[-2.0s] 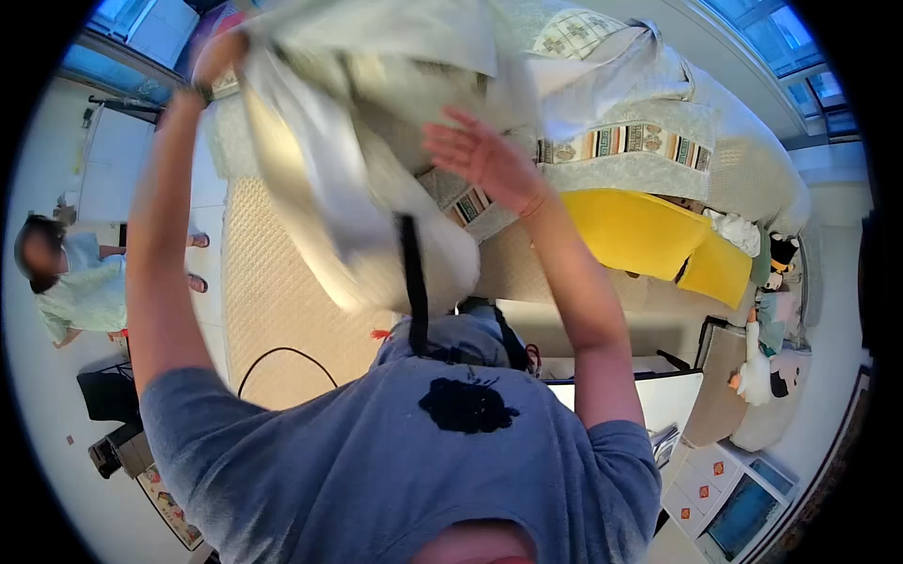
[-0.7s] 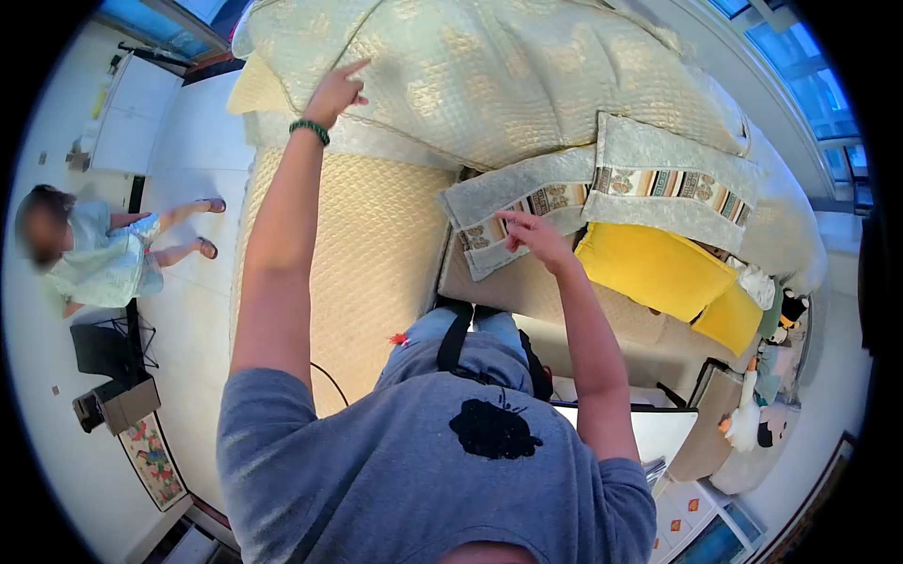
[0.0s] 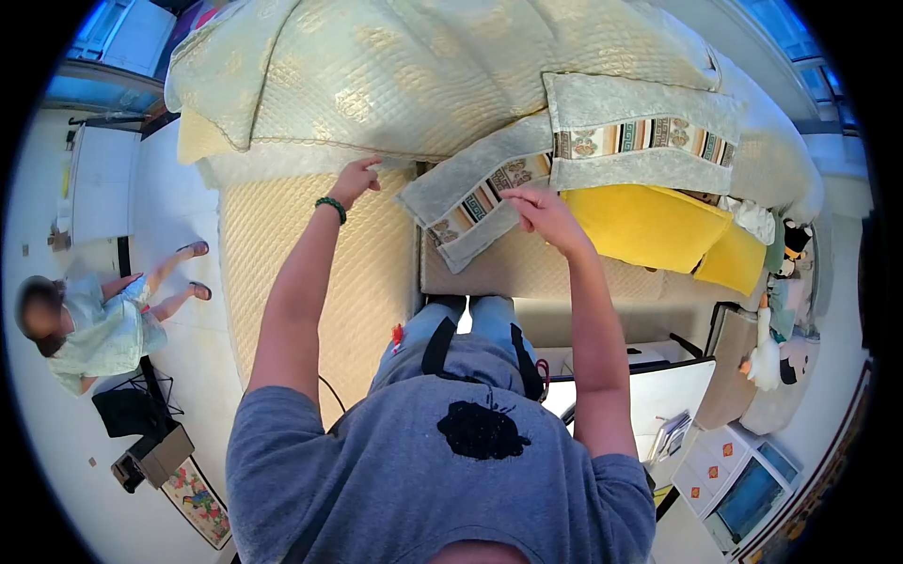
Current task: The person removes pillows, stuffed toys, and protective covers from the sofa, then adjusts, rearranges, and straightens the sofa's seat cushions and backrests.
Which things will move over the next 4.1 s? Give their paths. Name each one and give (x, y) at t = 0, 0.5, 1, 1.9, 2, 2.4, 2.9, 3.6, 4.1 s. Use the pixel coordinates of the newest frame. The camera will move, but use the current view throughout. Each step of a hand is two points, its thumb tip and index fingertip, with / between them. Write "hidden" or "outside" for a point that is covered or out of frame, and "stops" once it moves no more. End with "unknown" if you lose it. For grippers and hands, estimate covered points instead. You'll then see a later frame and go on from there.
grey and yellow pillow with patterned stripe: (480, 197) (480, 197) (480, 199) (485, 209) (457, 229) (359, 304) (347, 334) (317, 291) (311, 205)
grey and yellow pillow with patterned stripe: (642, 134) (642, 134) (642, 134) (653, 141) (658, 151) (650, 167) (601, 230) (598, 233) (594, 225)
left hand: (376, 176)/(381, 161) (443, 195)/(439, 167) (460, 192)/(442, 157) (449, 237)/(442, 230) (419, 265)/(415, 257) (314, 350)/(309, 346) (307, 382)/(304, 379) (247, 323)/(248, 309) (324, 209)/(308, 193)
right hand: (517, 205)/(505, 199) (541, 98)/(541, 76) (493, 47)/(485, 29) (620, 94)/(627, 81) (671, 108)/(682, 97) (672, 172)/(686, 145) (587, 261)/(616, 244) (607, 256)/(620, 257) (609, 246)/(626, 248)

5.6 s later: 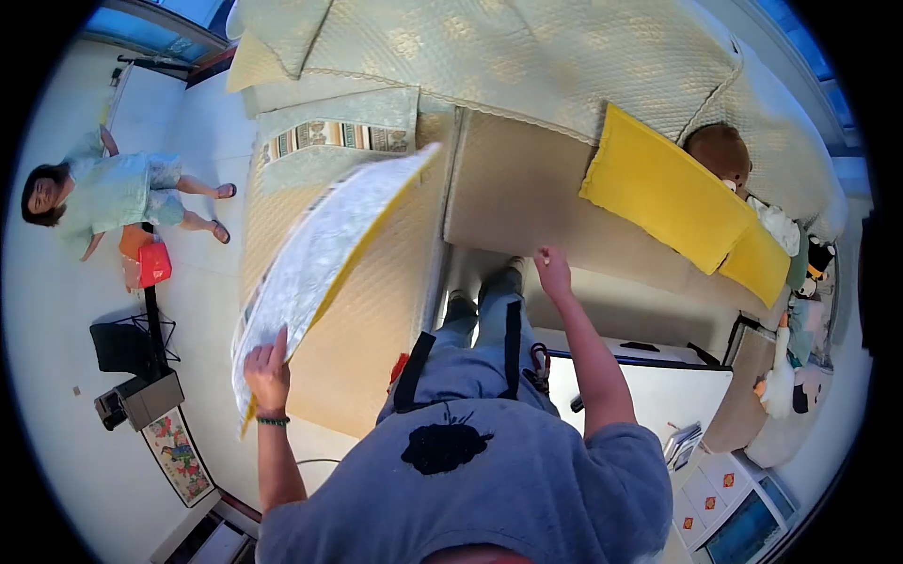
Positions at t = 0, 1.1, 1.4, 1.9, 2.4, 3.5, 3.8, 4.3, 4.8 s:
grey and yellow pillow with patterned stripe: (322, 268) (301, 254) stops
large yellow pillow: (663, 190) (663, 190) (663, 190) (683, 194) (682, 223) (378, 196) stops
brown teddy bear: (718, 155) (718, 155) (718, 155) (718, 155) (718, 155) (718, 155) (718, 155) (718, 155) (711, 184)
left hand: (279, 357)/(287, 328) (448, 251)/(446, 241) (590, 173)/(589, 166) (658, 161)/(662, 137) (661, 228)/(658, 216) (401, 274)/(396, 262) (478, 224)/(474, 212) (642, 187)/(636, 171) (689, 188)/(685, 178)
right hand: (537, 256)/(542, 249) (611, 287)/(613, 284) (662, 253)/(668, 249) (682, 252)/(685, 250) (640, 277)/(641, 274) (569, 304)/(569, 295) (610, 320)/(611, 317) (642, 297)/(639, 293) (675, 274)/(672, 272)

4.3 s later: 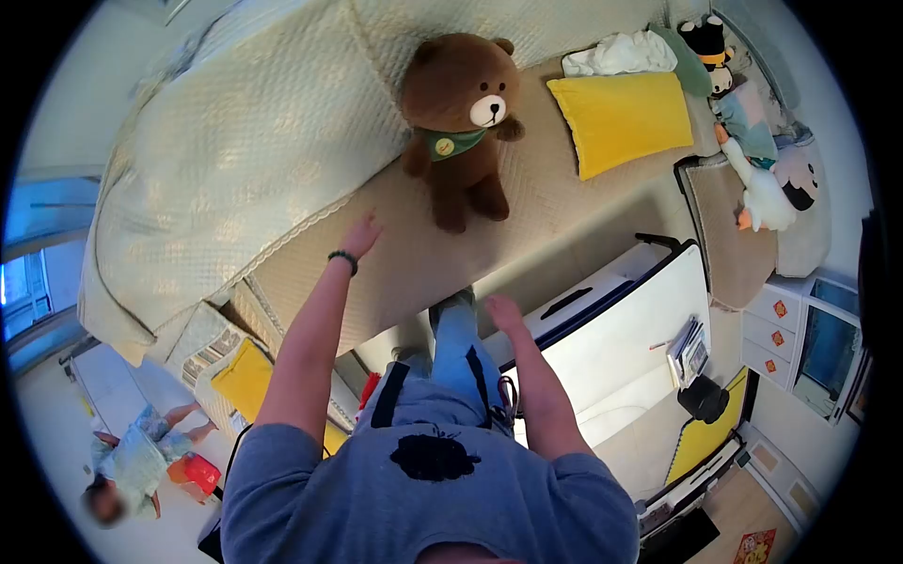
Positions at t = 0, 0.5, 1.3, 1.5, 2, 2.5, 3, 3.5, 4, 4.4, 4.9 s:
yellow pillow with grey patterned side: (624, 120) (624, 120) (624, 120) (624, 120) (624, 120) (624, 120) (624, 120) (620, 115) (629, 155) (519, 215) (220, 385)
brown teddy bear: (461, 127) (465, 125) (251, 444) (242, 480) (254, 436) (249, 487) stops
left hand: (384, 225)/(373, 208) (440, 163)/(433, 151) (272, 451)/(264, 437) (264, 482)/(253, 476) (277, 435)/(275, 432) (276, 377)/(273, 375) (435, 313)/(431, 300) (473, 272)/(469, 263) (519, 204)/(511, 208) (493, 250)/(516, 255) (235, 469)/(227, 437)
right hand: (489, 304)/(488, 298) (514, 248)/(514, 242) (276, 397)/(275, 382) (259, 457)/(247, 446) (421, 353)/(420, 335) (493, 357)/(497, 344) (564, 239)/(566, 235) (598, 154)/(595, 154) (623, 206)/(620, 201) (552, 327)/(557, 313) (298, 514)/(280, 517)

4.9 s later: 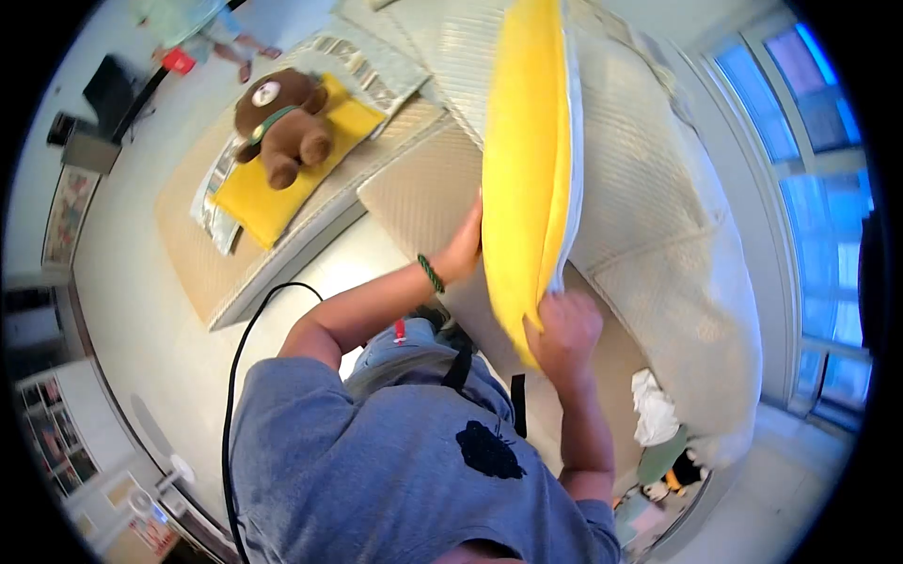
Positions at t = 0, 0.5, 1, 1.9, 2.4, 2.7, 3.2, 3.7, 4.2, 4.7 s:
yellow pillow with grey patterned side: (529, 176) (350, 68) stops
white cloth: (653, 409) (653, 409) (653, 409) (653, 409) (638, 391) (617, 446) (599, 427) (526, 332) (297, 74) (288, 73)
left hand: (484, 189)/(510, 186) (349, 255)/(342, 257) (464, 235)/(467, 226) (615, 400)/(635, 388) (613, 410)/(613, 403) (583, 482)/(580, 481) (601, 405)/(623, 385) (524, 316)/(538, 283) (265, 64)/(244, 53) (411, 262)/(423, 257)
right hand: (527, 313)/(539, 299) (414, 282)/(411, 264) (478, 506)/(476, 503) (522, 493)/(523, 490) (562, 460)/(556, 450) (613, 459)/(611, 445) (613, 481)/(633, 457) (511, 339)/(526, 318) (416, 233)/(423, 214) (468, 330)/(478, 330)

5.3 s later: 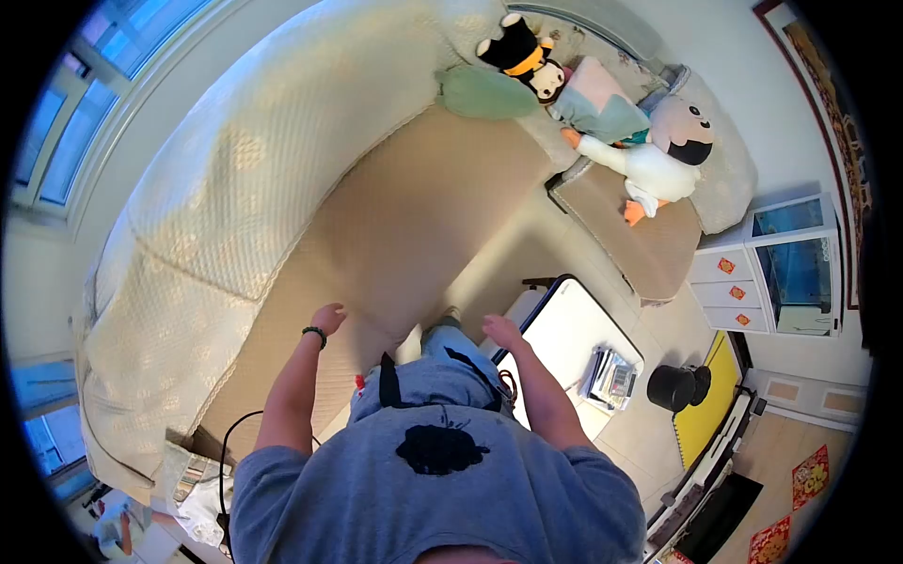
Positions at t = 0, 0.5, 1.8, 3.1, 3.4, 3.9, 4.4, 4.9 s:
green plush pillow: (487, 93) (487, 93) (506, 133) (466, 214) (545, 264) (630, 305) (651, 282) (751, 316)
black and yellow monkey doll: (526, 61) (526, 61) (526, 61) (475, 132) (475, 131) (478, 164) (496, 131) (568, 54)
left hand: (347, 313)/(342, 306) (470, 216)/(467, 210) (501, 144)/(502, 134) (485, 222)/(460, 225) (563, 278)/(537, 289) (636, 316)/(628, 333) (661, 295)/(652, 311) (768, 321)/(761, 347)
right hand: (482, 332)/(482, 321) (560, 295)/(561, 290) (563, 117)/(563, 111) (518, 125)/(514, 118) (520, 113)/(512, 104) (523, 119)/(512, 114) (578, 97)/(567, 92) (698, 73)/(679, 63)

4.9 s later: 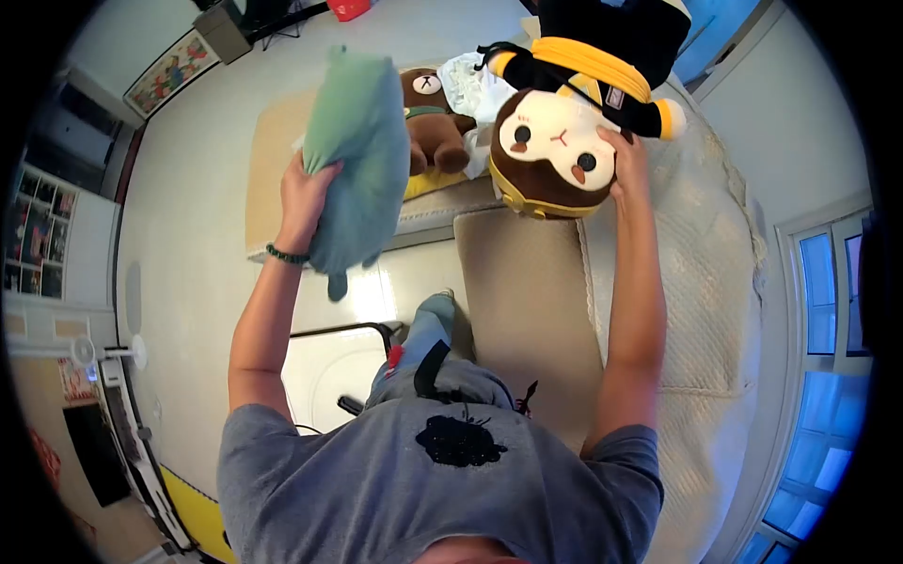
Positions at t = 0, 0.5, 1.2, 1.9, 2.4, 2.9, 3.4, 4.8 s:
green plush pillow: (356, 162) (521, 104) (558, 157) hidden hidden hidden hidden (630, 537)
black and yellow monkey doll: (581, 92) (544, 133) stops
left hand: (326, 176)/(317, 160) (483, 155)/(470, 122) (494, 184)/(496, 148) (530, 413)/(535, 411) (565, 469)/(568, 463) (521, 546)/(525, 541) (542, 561)/(547, 555) outside/(509, 561)
right hand: (606, 139)/(608, 131) (530, 227)/(548, 204) (524, 445)/(526, 444) (443, 495)/(441, 492) (441, 514)/(431, 506) (420, 552)/(417, 549) outside outside

